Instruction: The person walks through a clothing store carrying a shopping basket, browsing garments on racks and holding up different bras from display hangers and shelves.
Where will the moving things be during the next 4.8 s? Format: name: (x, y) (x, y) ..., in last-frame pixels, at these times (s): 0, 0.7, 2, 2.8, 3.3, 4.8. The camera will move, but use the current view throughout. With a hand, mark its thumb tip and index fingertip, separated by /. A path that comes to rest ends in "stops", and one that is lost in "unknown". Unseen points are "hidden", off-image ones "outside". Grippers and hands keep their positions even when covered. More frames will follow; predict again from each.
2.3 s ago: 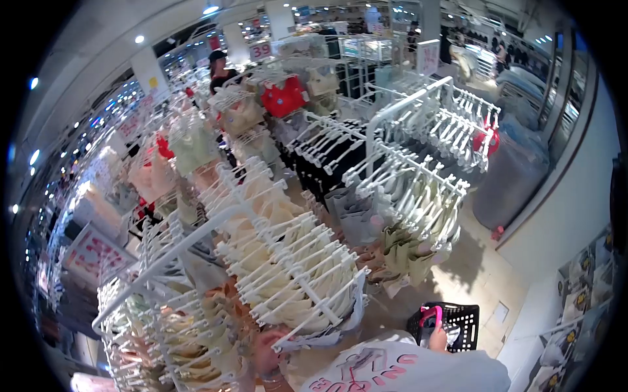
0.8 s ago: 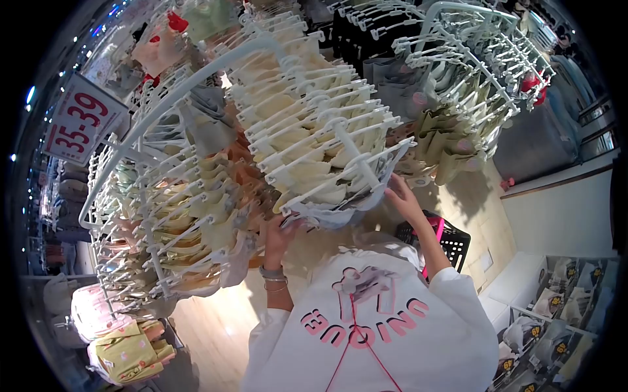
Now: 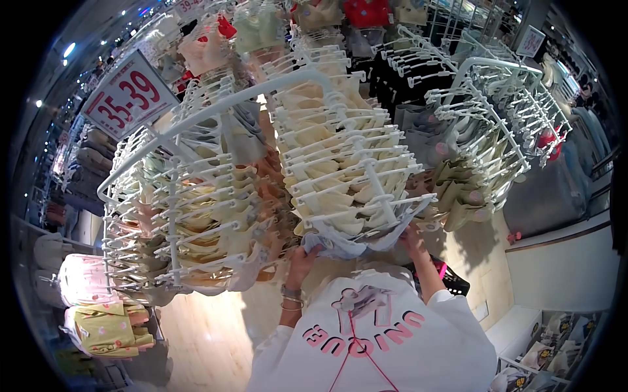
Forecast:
black shopping basket with pink handle: (449, 280) (449, 280) (409, 337) (382, 363) (348, 385) outside
lavender-blue bra with round sticker: (355, 246) (356, 245) (347, 269) (363, 265) stops
left hand: (318, 248)/(319, 246) (316, 245)/(314, 240) (318, 283)/(313, 274) (348, 356)/(343, 353) (352, 389)/(346, 385) (400, 366)/(392, 359)
right hand: (404, 224)/(399, 216) (403, 237)/(398, 237) (397, 294)/(409, 282) (353, 365)/(351, 353) outside/(351, 387) (395, 360)/(388, 362)

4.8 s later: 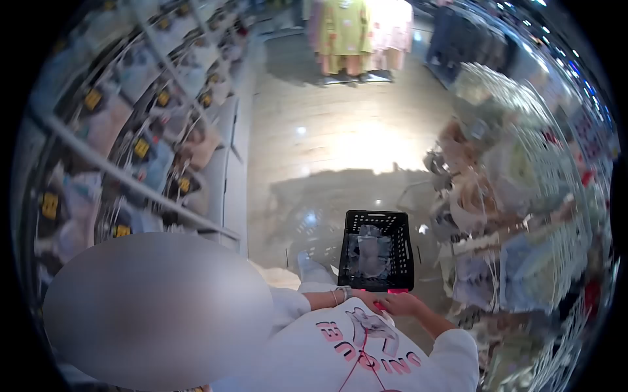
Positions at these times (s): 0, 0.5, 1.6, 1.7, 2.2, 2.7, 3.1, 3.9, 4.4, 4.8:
black shopping basket with pink handle: (376, 251) (341, 239) (273, 216) (271, 212) (260, 196) (261, 194) (254, 189) (251, 182) stops
light blue wide-band bra: hidden (145, 243) (145, 243) (145, 243) (145, 243) (145, 243) (145, 243) (152, 247) (153, 239) (152, 232)
left hand: (380, 316)/(380, 308) (383, 284)/(381, 283) (305, 236)/(306, 232) (303, 233)/(302, 235) (263, 214)/(258, 213) (258, 212)/(254, 210) (162, 261)/(164, 259) (167, 264)/(167, 264) (170, 264)/(170, 264) (166, 277)/(165, 273)
right hand: (386, 310)/(383, 303) (386, 283)/(384, 275) (311, 224)/(309, 220) (301, 221)/(301, 217) (274, 206)/(276, 204) (272, 206)/(274, 202) (230, 201)/(221, 194) (172, 225)/(171, 228) (177, 221)/(175, 221) (175, 198)/(171, 202)

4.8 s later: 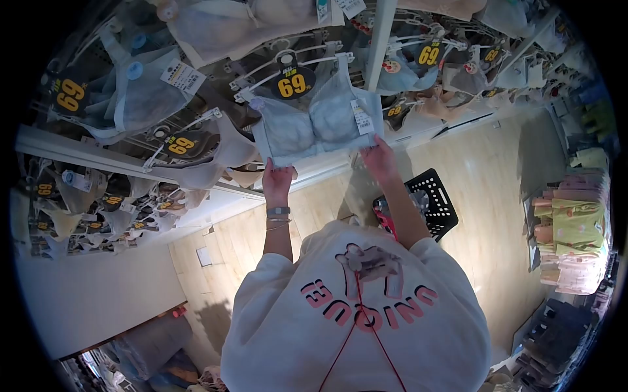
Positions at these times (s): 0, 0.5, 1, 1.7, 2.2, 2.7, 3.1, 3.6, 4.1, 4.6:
light blue wide-band bra: (316, 125) (311, 129) (309, 132) (303, 131) stops
left hand: (267, 160)/(272, 154) (250, 164)/(254, 156) (251, 166)/(259, 152) (234, 165)/(243, 150) (241, 167)/(247, 154) (259, 166)/(263, 156) (261, 163)/(262, 154) (257, 165)/(262, 157) (266, 160)/(272, 152) (260, 168)/(267, 158)
right hand: (378, 137)/(370, 130) (389, 129)/(379, 121) (379, 135)/(369, 126) (393, 127)/(378, 120) (377, 132)/(369, 124) (363, 140)/(360, 135) (363, 137)/(362, 131) (364, 134)/(360, 127) (360, 131)/(355, 128) (364, 133)/(356, 132)

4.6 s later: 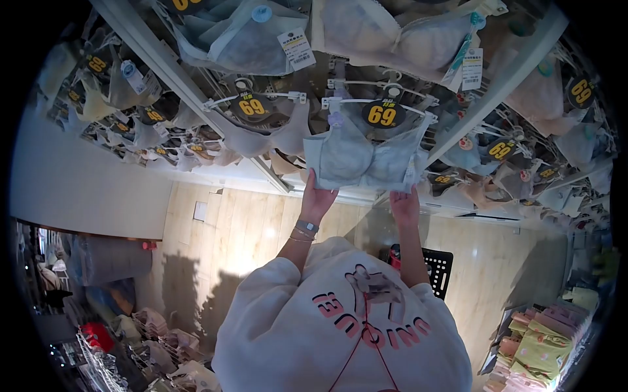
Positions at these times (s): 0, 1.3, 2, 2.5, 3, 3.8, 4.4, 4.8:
black shopping basket with pink handle: (430, 271) (436, 314) (439, 316) (447, 335) (442, 336) (439, 345) (413, 366) (394, 376)
left hand: (313, 169)/(322, 163) (416, 307)/(413, 302) (444, 281)/(441, 277) (472, 305)/(471, 298) (474, 316)/(474, 314) (471, 334)/(470, 336) (454, 357)/(450, 359) (436, 375)/(435, 376)
right hand: (413, 186)/(407, 183) (401, 317)/(398, 316) (418, 281)/(419, 280) (458, 296)/(453, 297) (471, 301)/(464, 304) (469, 319)/(462, 321) (455, 346)/(448, 346) (447, 368)/(441, 368)

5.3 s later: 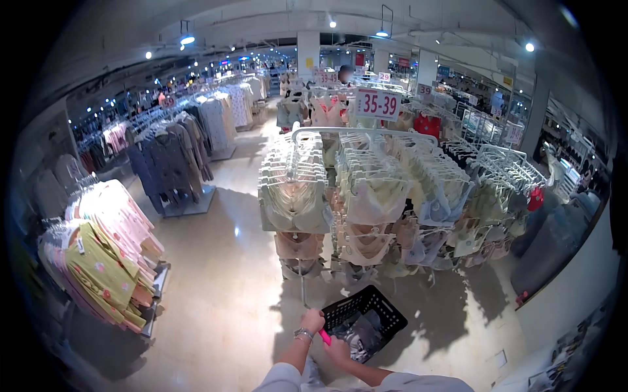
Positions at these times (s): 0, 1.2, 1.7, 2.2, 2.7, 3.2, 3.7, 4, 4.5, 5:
black shopping basket with pink handle: (363, 323) (379, 295) (400, 284) (424, 278) (434, 275) (443, 267) (456, 260) (459, 258) (462, 259) (465, 263)
left hand: (321, 317)/(324, 315) (366, 288)/(360, 290) (388, 280)/(381, 282) (410, 271)/(404, 275) (419, 266)/(412, 270) (432, 263)/(426, 267) (449, 259)/(443, 262) (455, 258)/(449, 260) (457, 258)/(452, 259) (453, 253)/(449, 252)
right hand: (324, 342)/(331, 343) (360, 312)/(367, 314) (383, 303)/(389, 306) (406, 294)/(412, 296) (415, 288)/(420, 290) (427, 285)/(432, 286) (442, 278)/(446, 280) (447, 273)/(452, 275) (453, 271)/(455, 273) (452, 272)/(453, 275)

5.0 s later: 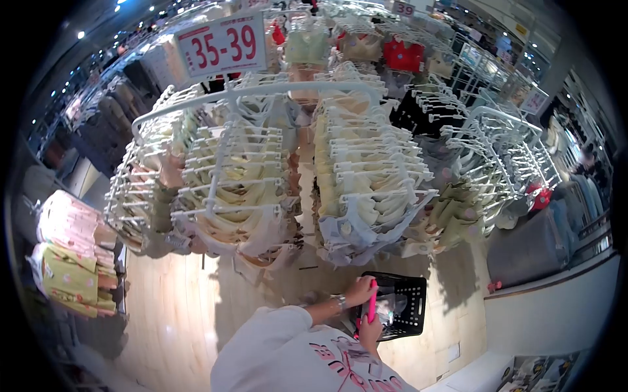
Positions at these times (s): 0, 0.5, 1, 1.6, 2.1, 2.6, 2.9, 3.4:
black shopping basket with pink handle: (392, 306) (383, 310) (370, 312) stops
pale pink bra: (240, 244) (240, 244) (238, 241) (235, 252) (235, 249) (239, 243) (245, 239) (246, 228)
left hand: (377, 287)/(374, 280) (256, 266)/(259, 262) (213, 255)/(222, 245) (221, 270)/(232, 261) (214, 261)/(221, 250) (219, 256)/(227, 244) (224, 245)/(230, 238) (225, 232)/(226, 227)
right hand: (367, 316)/(370, 317) (365, 316)/(374, 312) (291, 273)/(301, 267) (276, 262)/(266, 258) (266, 262)/(259, 257) (263, 255)/(263, 242) (264, 247)/(272, 240) (263, 234)/(271, 232)

